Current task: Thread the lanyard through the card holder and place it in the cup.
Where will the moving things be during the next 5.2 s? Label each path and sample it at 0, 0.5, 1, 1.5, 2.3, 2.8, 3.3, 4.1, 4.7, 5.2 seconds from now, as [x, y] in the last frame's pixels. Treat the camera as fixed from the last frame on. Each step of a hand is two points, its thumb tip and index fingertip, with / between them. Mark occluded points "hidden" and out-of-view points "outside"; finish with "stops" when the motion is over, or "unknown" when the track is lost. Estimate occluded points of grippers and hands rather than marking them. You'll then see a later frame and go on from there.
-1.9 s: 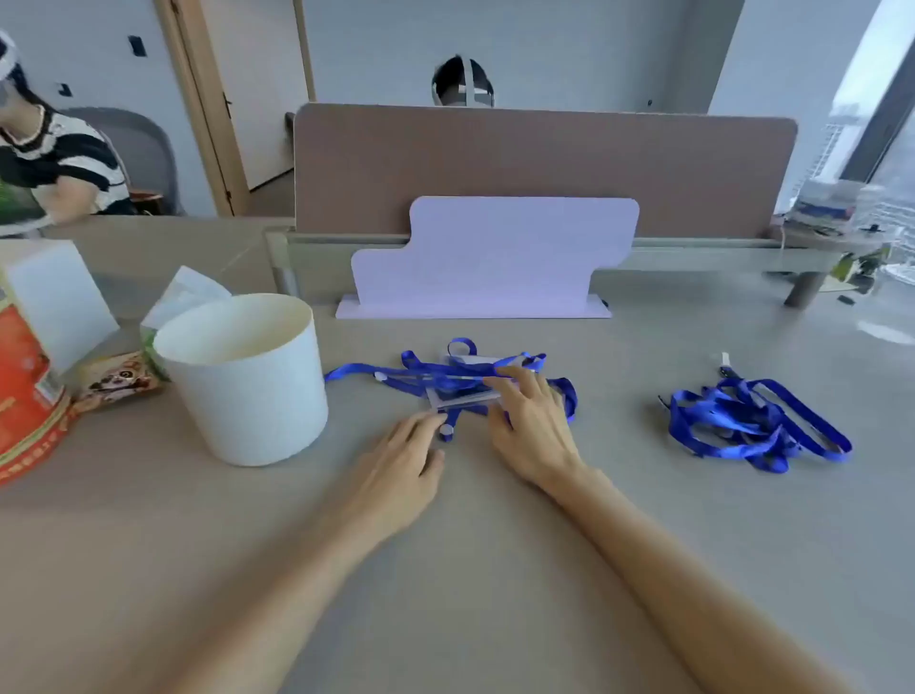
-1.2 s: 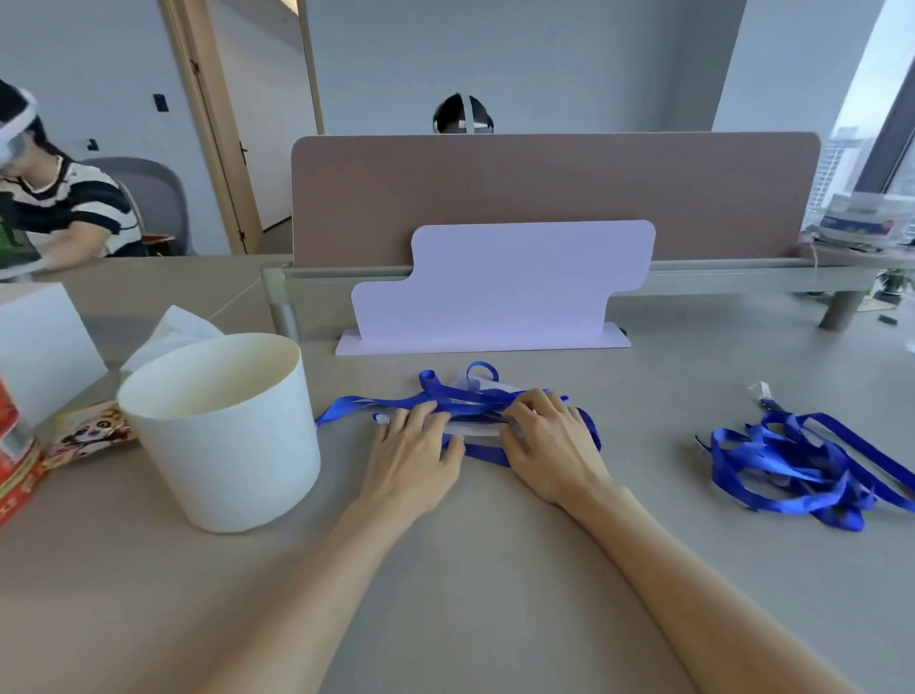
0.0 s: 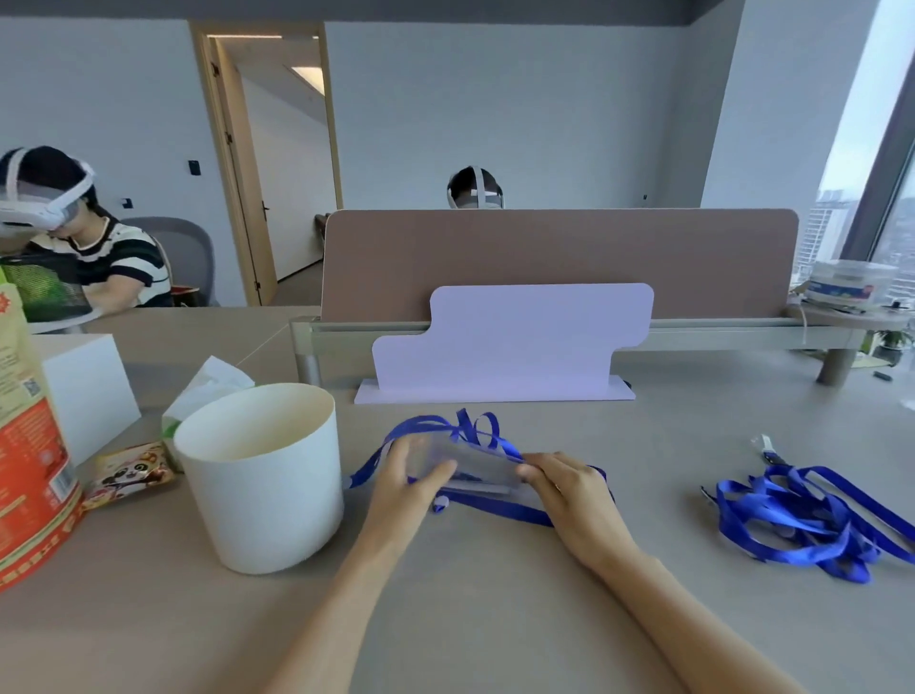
clear card holder with white card: [466, 464] [452, 496] [446, 543] [445, 558] [424, 590] [419, 582] [406, 590] [442, 565] [428, 558] [408, 582]
blue lanyard: [483, 432] [483, 432] [540, 497] [541, 494] [531, 501] [526, 500] [522, 503] [528, 494] [520, 490] [501, 490]
left hand: [451, 462]/[451, 441] [422, 464]/[426, 468] [416, 482]/[420, 501] [410, 505]/[407, 483] [495, 560]/[486, 554] [481, 556]/[476, 547] [476, 553]/[473, 537] [467, 539]/[461, 478] [458, 534]/[454, 498] [485, 549]/[470, 498]
right hand: [526, 466]/[514, 471] [527, 482]/[512, 461] [513, 523]/[533, 553] [525, 538]/[539, 553] [501, 546]/[493, 557] [500, 540]/[487, 550] [496, 541]/[481, 553] [507, 533]/[489, 542] [512, 519]/[503, 527] [542, 472]/[535, 477]

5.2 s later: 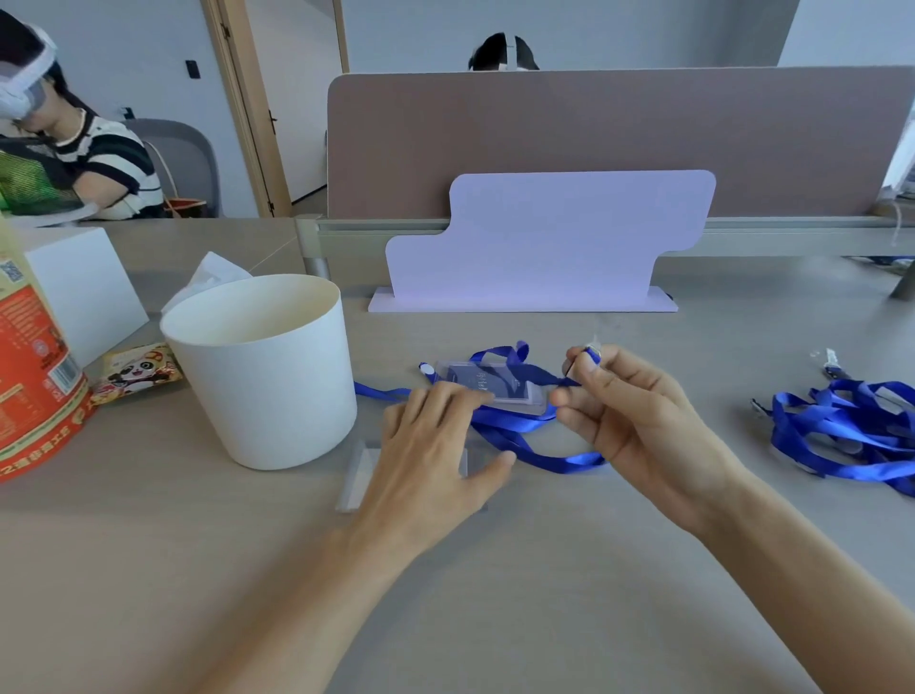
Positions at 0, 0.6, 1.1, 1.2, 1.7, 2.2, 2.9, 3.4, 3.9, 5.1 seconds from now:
blue lanyard: [536, 372] [528, 390] [538, 419] [543, 432] [531, 403] [507, 378] [503, 380] [512, 384] [426, 320] [243, 269]
clear card holder with dark blue card: [490, 384] [490, 384] [490, 384] [490, 384] [503, 415] [513, 415] [528, 397] [575, 395] [526, 383] [526, 383]
left hand: [508, 452]/[492, 400] [510, 388]/[490, 375] [530, 396]/[549, 374] [534, 414]/[566, 413] [462, 389]/[489, 379] [492, 355]/[520, 341] [425, 360]/[449, 314] [476, 350]/[518, 345] [339, 328]/[383, 305] [151, 301]/[222, 285]
right hand: [582, 365]/[571, 371] [573, 359]/[576, 400] [566, 406]/[606, 431] [561, 412]/[604, 433] [600, 383]/[640, 409] [568, 401]/[568, 369] [600, 376]/[590, 393] [573, 399]/[577, 340] [500, 296]/[494, 319] [272, 240]/[277, 252]

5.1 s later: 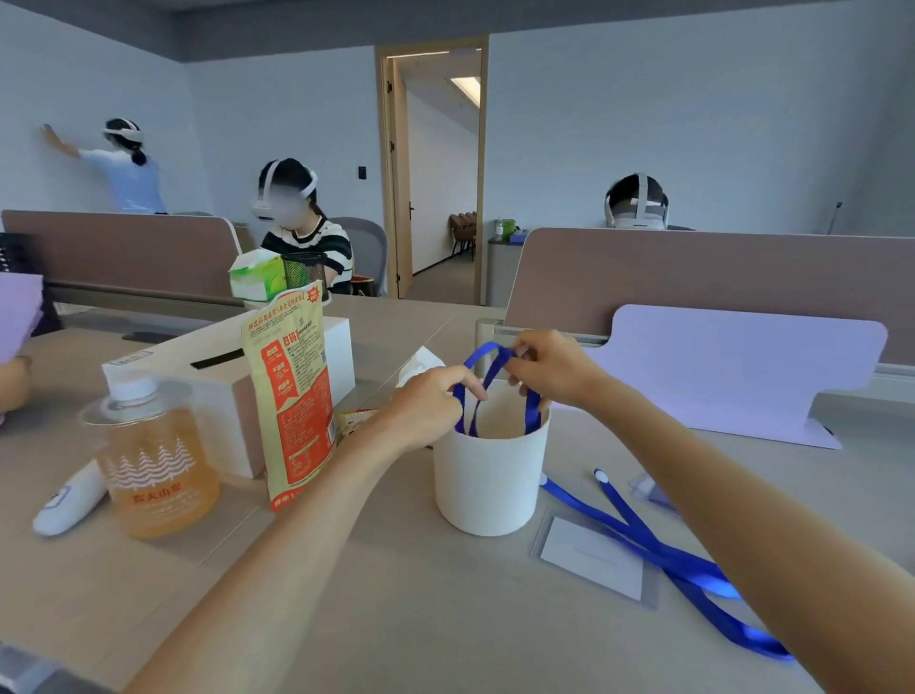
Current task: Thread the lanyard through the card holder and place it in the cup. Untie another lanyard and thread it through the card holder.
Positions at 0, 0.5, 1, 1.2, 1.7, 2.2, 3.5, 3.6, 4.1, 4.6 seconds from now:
blue lanyard: hidden hidden hidden hidden hidden hidden outside outside outside [900, 566]
bunch of blue lanyards: [669, 561] [669, 561] [690, 576] [697, 553] [650, 486] [641, 485] stops
left hand: [443, 402]/[490, 397] [521, 393]/[546, 394] [655, 513]/[688, 511] [655, 512]/[676, 509] [620, 476]/[645, 469] [796, 545]/[827, 539] outside outside [857, 494]/[897, 490] [878, 524]/[889, 505]
right hand: [510, 362]/[509, 369] [575, 372]/[563, 377] [728, 598]/[709, 508] [746, 587]/[727, 519] [700, 483]/[692, 456] outside outside outside outside outside

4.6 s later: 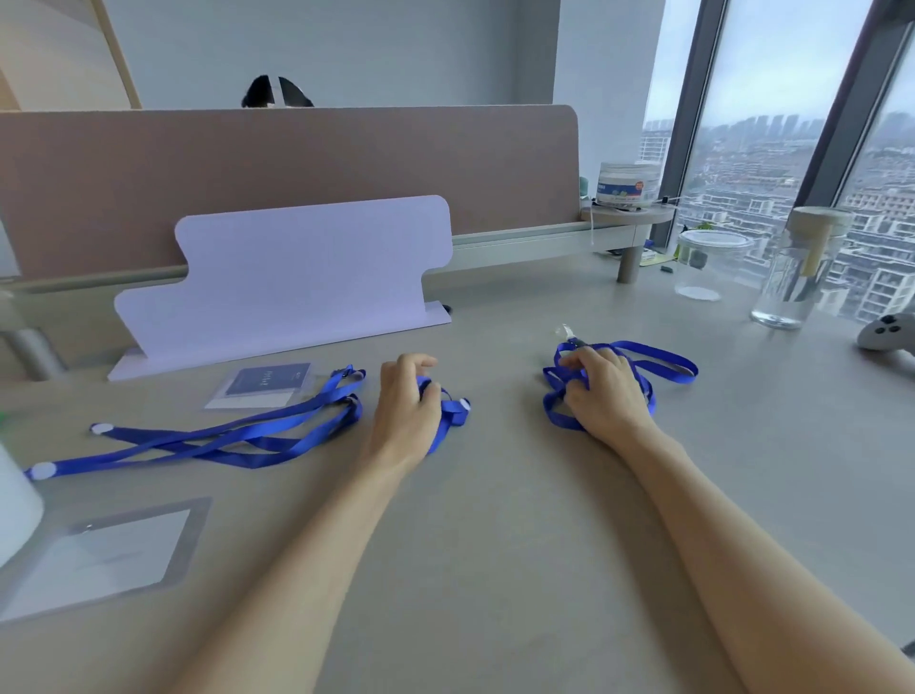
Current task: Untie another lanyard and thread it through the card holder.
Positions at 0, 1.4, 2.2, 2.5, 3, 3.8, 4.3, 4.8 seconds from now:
blue lanyard: [446, 412] [217, 467] [262, 436] [270, 476] [218, 468] [223, 484] [273, 459] [307, 433]
left hand: [425, 382]/[434, 361] [176, 521]/[196, 456] [83, 465]/[128, 469] [132, 480]/[122, 501] [125, 478]/[148, 486] [152, 462]/[181, 488] [176, 499]/[167, 503] [133, 469]/[135, 487]
right hand: [576, 384]/[561, 365] [269, 449]/[259, 456] [422, 361]/[414, 353] [390, 387]/[376, 386] [289, 497]/[261, 469] [301, 450]/[317, 461] [381, 423]/[381, 432] [330, 481]/[307, 418]

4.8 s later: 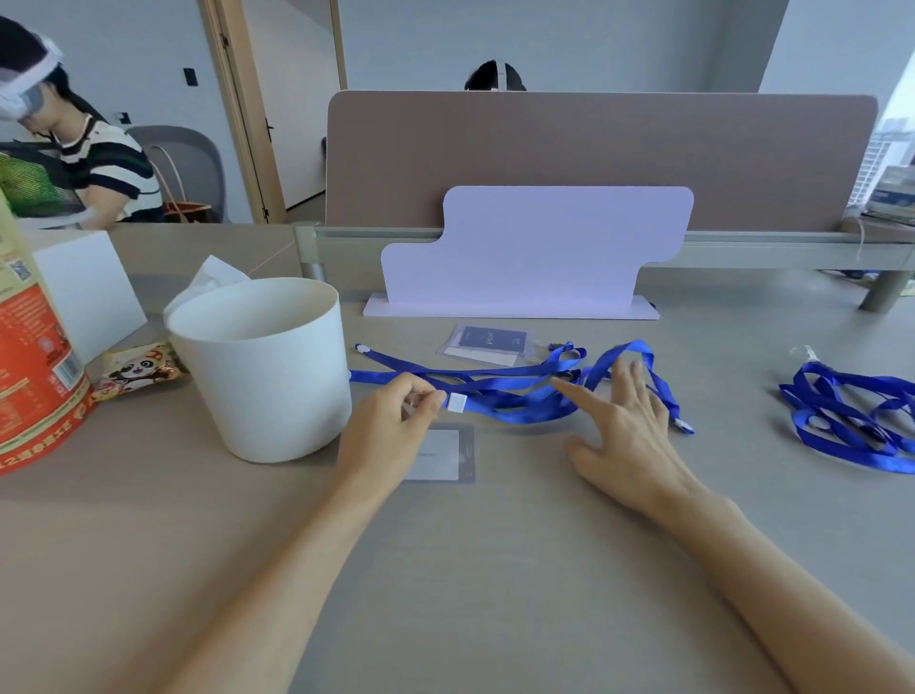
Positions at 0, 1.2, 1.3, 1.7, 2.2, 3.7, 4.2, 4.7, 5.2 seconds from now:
clear card holder with white card: [429, 454] [419, 445] [419, 454] [424, 453] [423, 467] [436, 512] [435, 521] [444, 532] [437, 538]
blue lanyard: [572, 393] [627, 409] [627, 409] [627, 409] [627, 405] stops
left hand: [438, 388]/[436, 403] [473, 475]/[449, 392] [471, 460]/[457, 383] [457, 418]/[460, 367] [467, 423]/[474, 389] [494, 438]/[497, 442] [486, 437]/[489, 445] [494, 445]/[497, 453] [485, 454]/[488, 458]
right hand: [579, 442]/[557, 380] [510, 423]/[507, 438] [513, 425]/[510, 442] [508, 431]/[508, 451] [496, 414]/[513, 446] [495, 415]/[522, 447] [494, 416]/[497, 446] [493, 443]/[512, 458] [496, 454]/[499, 463]

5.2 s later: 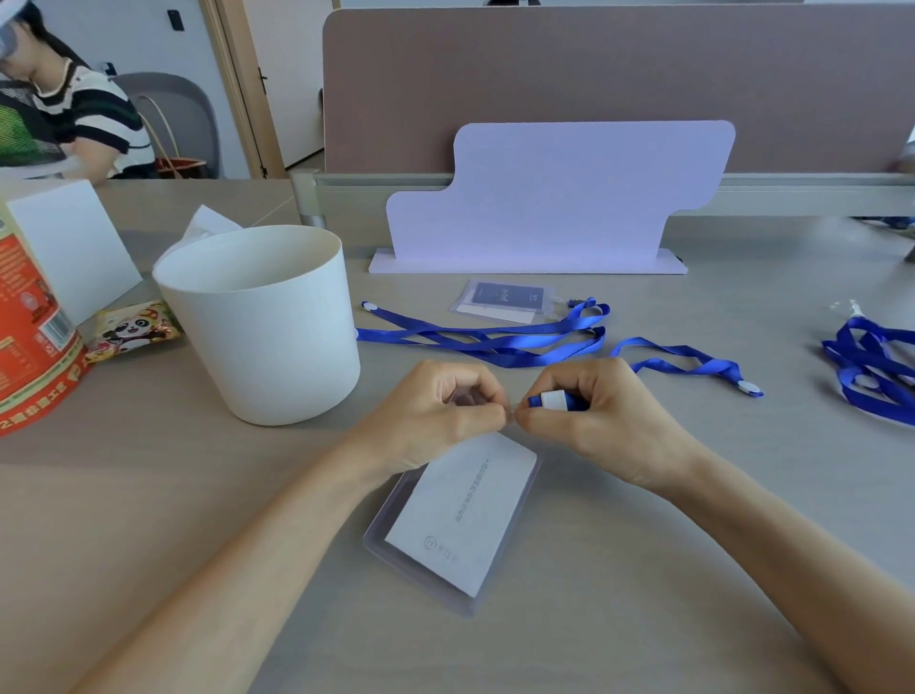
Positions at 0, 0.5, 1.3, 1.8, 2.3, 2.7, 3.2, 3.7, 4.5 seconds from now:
clear card holder with white card: [459, 507] [461, 500] [636, 496] [710, 389] [694, 314] [684, 302] [729, 311] stops
blue lanyard: [661, 359] [660, 361] [801, 432] [869, 498] [766, 410] [751, 410] outside outside outside
left hand: [507, 416]/[509, 420] [508, 411]/[511, 420] [685, 572]/[670, 386] [682, 430]/[744, 324] [663, 318]/[741, 283] [679, 323]/[702, 326] [705, 325]/[709, 328] [789, 379]/[795, 359] [794, 382]/[788, 354]
right hand: [519, 416]/[522, 425] [522, 408]/[527, 420] [744, 460]/[739, 519] outside [826, 336]/[789, 329] [789, 349]/[776, 332] outside outside outside

